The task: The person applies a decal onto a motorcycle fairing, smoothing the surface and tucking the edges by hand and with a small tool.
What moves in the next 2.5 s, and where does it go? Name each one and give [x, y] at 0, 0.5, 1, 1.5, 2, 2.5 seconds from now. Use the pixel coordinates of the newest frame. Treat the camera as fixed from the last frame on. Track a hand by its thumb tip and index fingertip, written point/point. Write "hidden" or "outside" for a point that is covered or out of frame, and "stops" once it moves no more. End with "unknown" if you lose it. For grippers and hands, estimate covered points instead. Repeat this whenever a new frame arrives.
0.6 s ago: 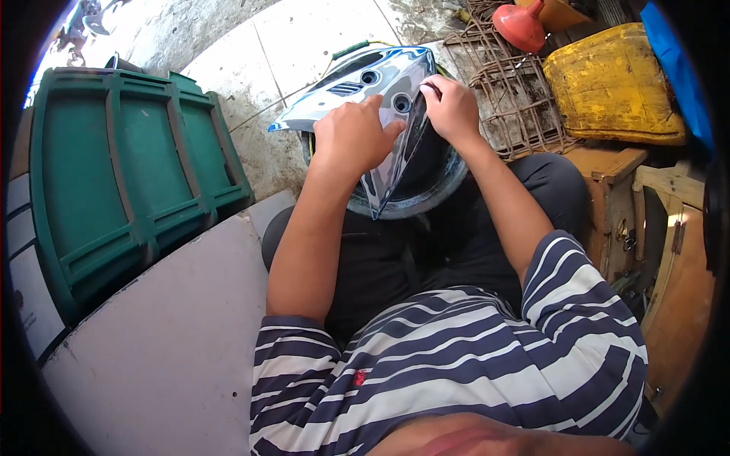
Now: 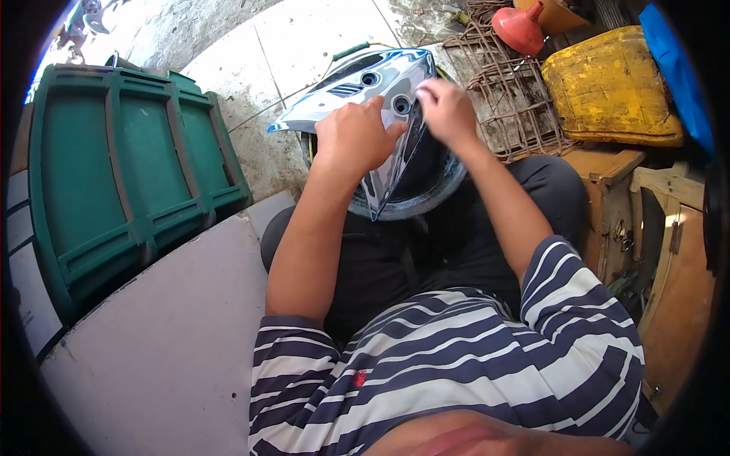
small white smoothing tool: [422, 93] [422, 92] [426, 90] [421, 95] [413, 104] [409, 105]
right hand: [421, 90]/[421, 89] [421, 90]/[420, 89] [425, 88]/[424, 88] [420, 92]/[420, 91] [414, 100]/[414, 97] [410, 101]/[410, 100]

